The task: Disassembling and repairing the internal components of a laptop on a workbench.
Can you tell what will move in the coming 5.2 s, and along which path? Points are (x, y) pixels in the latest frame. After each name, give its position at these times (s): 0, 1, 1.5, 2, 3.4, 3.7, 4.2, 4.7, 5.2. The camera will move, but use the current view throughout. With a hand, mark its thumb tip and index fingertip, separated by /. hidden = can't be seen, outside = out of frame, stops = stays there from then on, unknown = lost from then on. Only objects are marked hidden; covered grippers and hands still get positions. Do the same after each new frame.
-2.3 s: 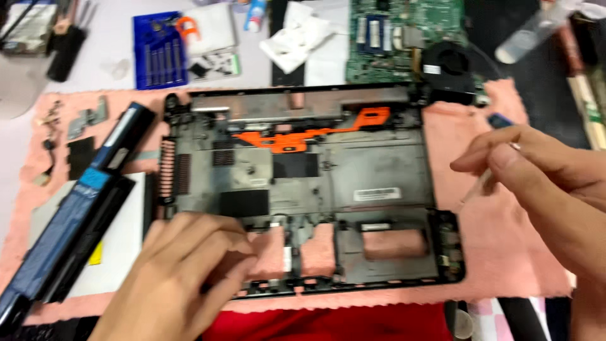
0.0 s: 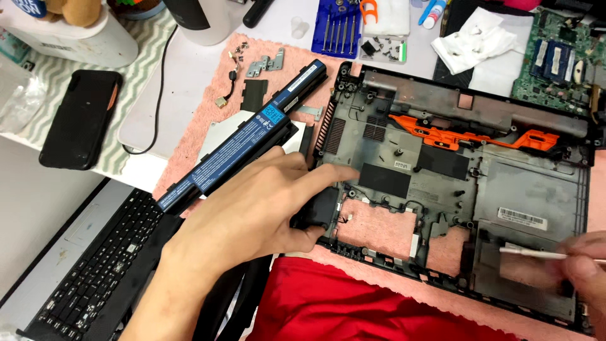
thin silver precision screwdriver: (552, 255) (516, 258) (502, 252) (536, 233) outside outside outside outside hidden
power jack with short black cable: (230, 88) (230, 88) (230, 88) (230, 88) (340, 108) (458, 177) (441, 151) (414, 130) (399, 112)
left hand: (310, 230)/(350, 176) (226, 309)/(245, 329) unknown
right hand: (579, 260)/(566, 251) (551, 251)/(540, 252) (542, 253)/(531, 260) (579, 235)/(554, 255) (600, 232)/(601, 218) (510, 214)/(481, 156) (462, 155)/(443, 151) (422, 143)/(418, 131) (401, 122)/(399, 123)

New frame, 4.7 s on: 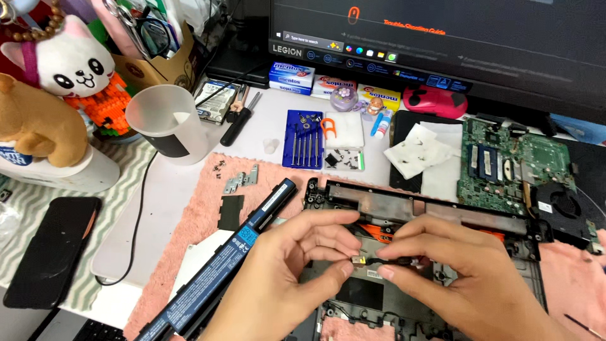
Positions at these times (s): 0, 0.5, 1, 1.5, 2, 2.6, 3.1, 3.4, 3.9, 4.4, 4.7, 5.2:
power jack with short black cable: (376, 260) (360, 246) (350, 202) (321, 193) (317, 193) (315, 197) (327, 189) (322, 194) (316, 195) (314, 194) (318, 198) (324, 198)
left hand: (353, 267)/(359, 217) (343, 246)/(343, 196) (265, 204)/(281, 187) (307, 222)/(308, 183) (311, 221)/(314, 181) (306, 214)/(306, 177) (316, 210)/(304, 172) (310, 204)/(303, 171) (308, 205)/(303, 172) (311, 209)/(299, 183) (311, 214)/(301, 181) (310, 212)/(302, 186)
right hand: (385, 272)/(380, 260) (365, 250)/(364, 248) (354, 209)/(350, 210) (332, 192)/(342, 204) (333, 197)/(322, 200) (333, 195)/(340, 203) (322, 174)/(325, 179) (314, 189)/(323, 189) (336, 185)/(343, 193) (336, 192)/(348, 194) (335, 182)/(335, 188) (336, 164)/(338, 168)

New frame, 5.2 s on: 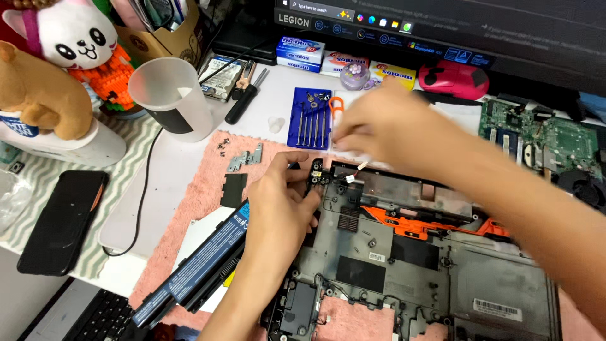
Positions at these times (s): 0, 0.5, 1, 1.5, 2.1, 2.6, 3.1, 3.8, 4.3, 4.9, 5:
thin silver precision screwdriver: hidden outside (488, 253) (331, 148) (326, 151) (321, 157) (320, 151) (370, 185) (359, 217) (374, 221) (379, 227)
power jack with short black cable: (337, 178) (337, 178) (337, 178) (337, 178) hidden hidden hidden (339, 196) (323, 214) (327, 213) (330, 216)
left hand: (315, 191)/(308, 164) (320, 187)/(310, 173) (314, 188)/(313, 168) (308, 189)/(314, 168) (306, 190)/(322, 183) (306, 188)/(314, 194) (302, 188)/(318, 189) (308, 193)/(322, 170) (307, 206)/(325, 181) (312, 202)/(323, 184) (320, 196)/(323, 183)
right hand: (345, 142)/(346, 146) outside outside (316, 162)/(325, 165) (314, 162)/(320, 170) (312, 166)/(330, 174) (312, 165)/(330, 174) (361, 182)/(355, 204) (353, 209)/(331, 214) (368, 198)/(364, 232) (372, 203)/(374, 238)

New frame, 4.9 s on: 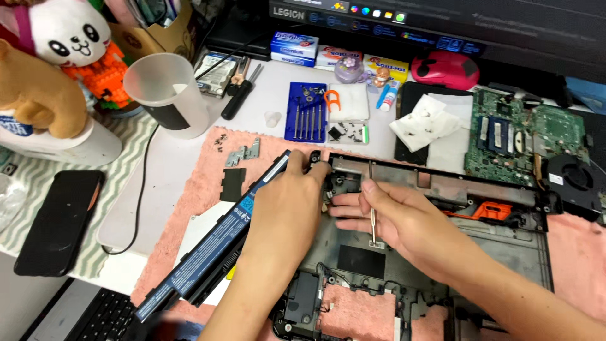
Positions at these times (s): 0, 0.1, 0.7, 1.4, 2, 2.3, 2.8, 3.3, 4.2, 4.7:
thin silver precision screwdriver: (372, 206) (378, 211) (362, 253) (482, 286) (590, 270) (579, 261) (561, 250) stops
power jack with short black cable: (327, 199) (330, 201) (350, 202) stops
small silver metal bracket: (252, 150) (252, 150) (252, 150) (252, 150) (252, 150) (252, 150) (252, 150) (252, 150) (259, 153) (283, 160)
left hand: (311, 191)/(321, 173) (319, 184)/(321, 173) (334, 181)/(327, 169) (333, 196)/(327, 175) (342, 196)/(331, 174) (343, 196)/(330, 171) (211, 177)/(200, 157) (247, 169)/(257, 142) (244, 173)/(259, 165) (272, 172)/(269, 144)
right hand: (366, 183)/(363, 216) (370, 187)/(373, 221) (356, 223)/(329, 227) (489, 297)/(461, 283) (580, 266)/(578, 250) (567, 260)/(574, 246) (564, 256)/(564, 245) (565, 258)/(564, 245) stops

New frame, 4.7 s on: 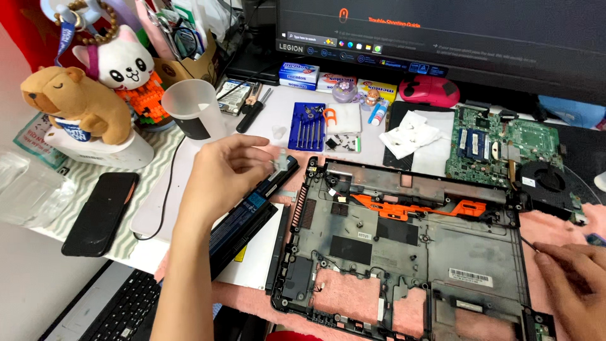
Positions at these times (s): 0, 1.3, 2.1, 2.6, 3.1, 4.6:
thin silver precision screwdriver: (535, 248) (533, 248) (531, 245) (532, 247) (533, 248) (546, 260)
small silver metal bracket: (281, 162) (316, 219) (318, 217) (317, 200) (319, 185) (324, 183)
left hand: (270, 169)/(269, 147) (313, 209)/(328, 193) (297, 211)/(304, 210) (295, 191)/(299, 193) (302, 178)/(305, 177) (318, 181)/(316, 179)
right hand: (542, 258)/(539, 244) (543, 258)/(536, 246) (541, 258)/(536, 247) (542, 260)/(538, 245) (543, 260)/(537, 249) (521, 258)/(514, 240)

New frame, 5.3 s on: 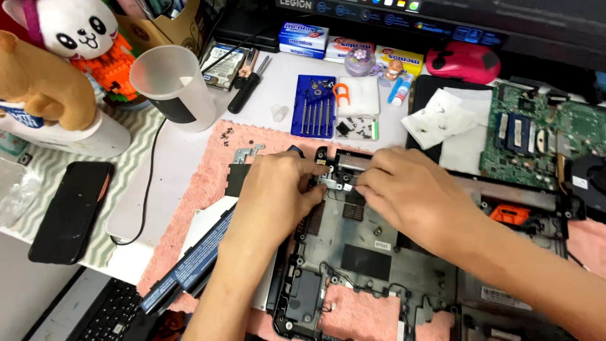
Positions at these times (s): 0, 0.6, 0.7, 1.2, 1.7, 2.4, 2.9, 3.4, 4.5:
power jack with short black cable: (341, 182) (341, 182) (341, 182) (341, 182) (341, 182) (341, 182) (341, 182) (341, 182) (340, 159)
left hand: (321, 190)/(326, 172) (312, 189)/(321, 179) (310, 189)/(321, 181) (317, 182)/(316, 164) (317, 183)/(318, 173) (317, 184)/(305, 182) (311, 189)/(314, 188) (314, 189)/(313, 201) (330, 181)/(311, 165)
right hand: (361, 192)/(366, 189) (358, 200)/(343, 187) (355, 201)/(340, 189) (343, 203)/(341, 188) (334, 194)/(337, 172) (337, 193)/(338, 171) (339, 196)/(342, 176) (339, 196)/(341, 177) (337, 152)/(348, 154)

